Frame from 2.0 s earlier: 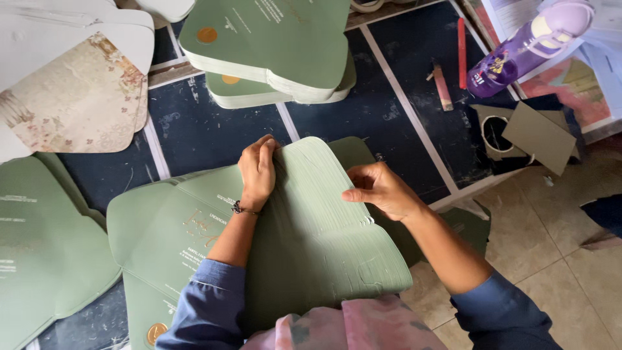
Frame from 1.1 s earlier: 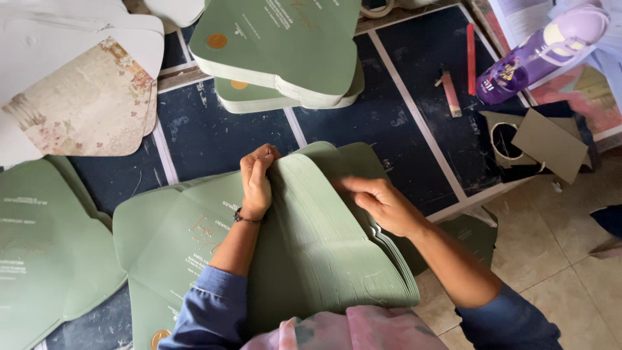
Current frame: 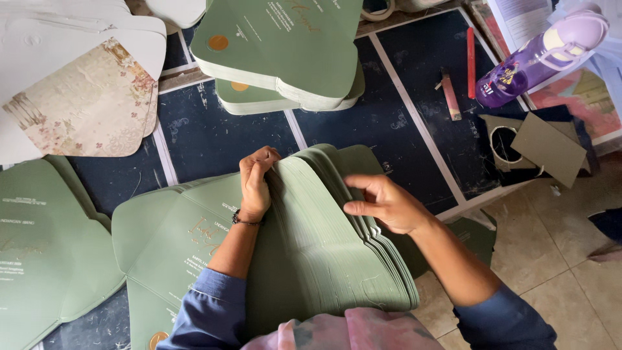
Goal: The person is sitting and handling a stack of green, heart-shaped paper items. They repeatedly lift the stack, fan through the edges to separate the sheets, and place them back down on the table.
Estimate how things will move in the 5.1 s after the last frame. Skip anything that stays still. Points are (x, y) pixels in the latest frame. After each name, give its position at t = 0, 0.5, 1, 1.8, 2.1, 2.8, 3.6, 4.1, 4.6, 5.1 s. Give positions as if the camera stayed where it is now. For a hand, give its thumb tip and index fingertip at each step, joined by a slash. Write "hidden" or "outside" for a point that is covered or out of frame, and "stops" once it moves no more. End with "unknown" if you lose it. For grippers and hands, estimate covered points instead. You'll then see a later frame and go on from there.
stack of green die-cut paper sheets: (284, 255) (283, 255) (283, 255) (278, 260) (282, 255) (281, 253) (277, 250) (275, 248) stops
left hand: (271, 163)/(279, 175) (270, 163)/(280, 174) (270, 165)/(281, 174) (285, 156)/(281, 170) (283, 144)/(284, 166) (277, 154)/(277, 166) (257, 153)/(259, 173) stops
right hand: (342, 218)/(334, 187) (334, 225)/(325, 196) (334, 226)/(327, 197) (345, 218)/(337, 217) (347, 229)/(355, 236) (346, 218)/(358, 223) (331, 206)/(334, 203) (325, 205)/(317, 172) (322, 217)/(316, 194) (328, 215)/(320, 197)

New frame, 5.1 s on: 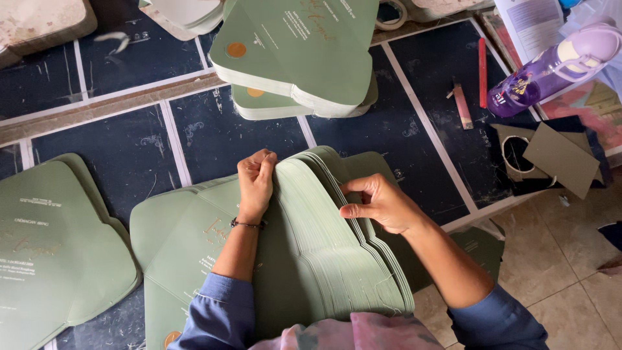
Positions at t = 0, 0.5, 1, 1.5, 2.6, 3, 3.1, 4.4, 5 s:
stack of green die-cut paper sheets: (286, 253) (284, 253) (283, 255) (285, 255) (281, 261) (277, 264) (277, 261) (270, 262) (269, 261)
left hand: (272, 158)/(274, 179) (272, 158)/(272, 180) (272, 157)/(270, 179) (269, 159)/(267, 181) (274, 158)/(275, 175) (271, 165)/(268, 178) (269, 165)/(268, 178) (247, 169)/(253, 181) (246, 172)/(253, 182)
right hand: (341, 221)/(334, 203) (340, 212)/(331, 180) (330, 224)/(322, 194) (329, 226)/(320, 198) (339, 228)/(355, 239) (331, 223)/(346, 234) (331, 223)/(347, 234) (321, 214)/(311, 175) (310, 228)/(303, 208)

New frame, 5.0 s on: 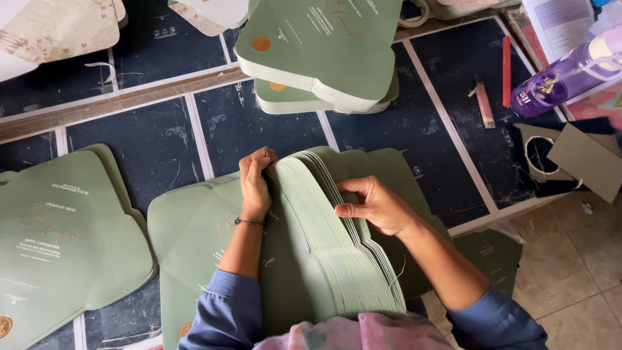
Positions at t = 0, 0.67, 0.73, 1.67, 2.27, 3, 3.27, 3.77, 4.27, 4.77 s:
left hand: (269, 163)/(275, 173) (269, 165)/(277, 173) (269, 165)/(277, 173) (266, 170)/(275, 174) (285, 156)/(285, 173) (293, 153)/(294, 169) (285, 153)/(289, 171) (273, 153)/(277, 173) (275, 152)/(281, 171) (279, 151)/(285, 168)
right hand: (332, 220)/(324, 200) (329, 211)/(320, 190) (325, 224)/(320, 192) (326, 221)/(321, 192) (337, 212)/(334, 225) (355, 202)/(369, 215) (343, 210)/(355, 211) (340, 212)/(346, 209) (338, 213)/(338, 198) (332, 227)/(326, 196)

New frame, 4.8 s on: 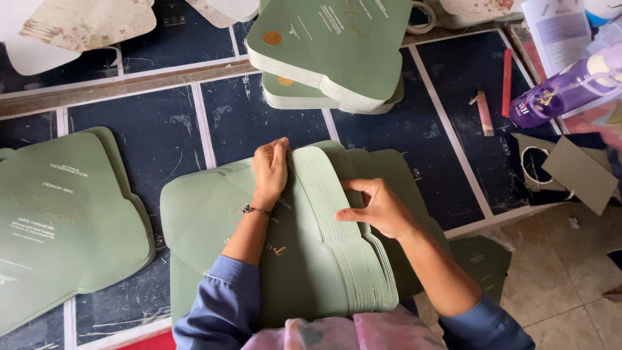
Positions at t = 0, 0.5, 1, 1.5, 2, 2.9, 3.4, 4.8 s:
stack of green die-cut paper sheets: (293, 240) (292, 240) (292, 240) (288, 240) (283, 245) (279, 245) stops
left hand: (284, 144)/(289, 162) (279, 146)/(284, 162) (277, 146)/(282, 163) (288, 149)/(288, 164) (272, 149)/(275, 165) (253, 150)/(260, 168) stops
right hand: (334, 221)/(330, 191) (334, 215)/(332, 196) (336, 212)/(336, 196) (342, 200)/(339, 211) (332, 215)/(348, 228) (319, 214)/(328, 214) (325, 210)/(326, 168) (322, 208)/(311, 197)

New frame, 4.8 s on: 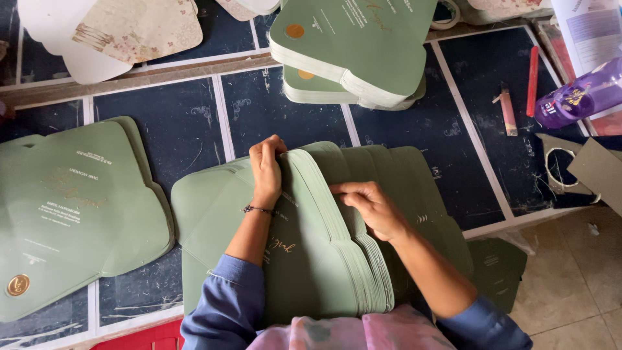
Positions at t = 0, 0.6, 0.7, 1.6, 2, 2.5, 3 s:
stack of green die-cut paper sheets: (294, 240) (293, 240) (294, 240) (294, 240) (289, 245) (306, 235) (310, 233)
left hand: (276, 142)/(285, 161) (274, 146)/(282, 161) (273, 147)/(281, 162) (272, 150)/(280, 163) (290, 150)/(297, 161) (319, 132)/(316, 154) (310, 141)/(308, 162)
right hand: (342, 202)/(331, 191) (326, 218)/(322, 195) (325, 218)/(320, 196) (322, 222)/(321, 200) (340, 215)/(343, 181) (353, 213)/(369, 229) (358, 213)/(374, 226)

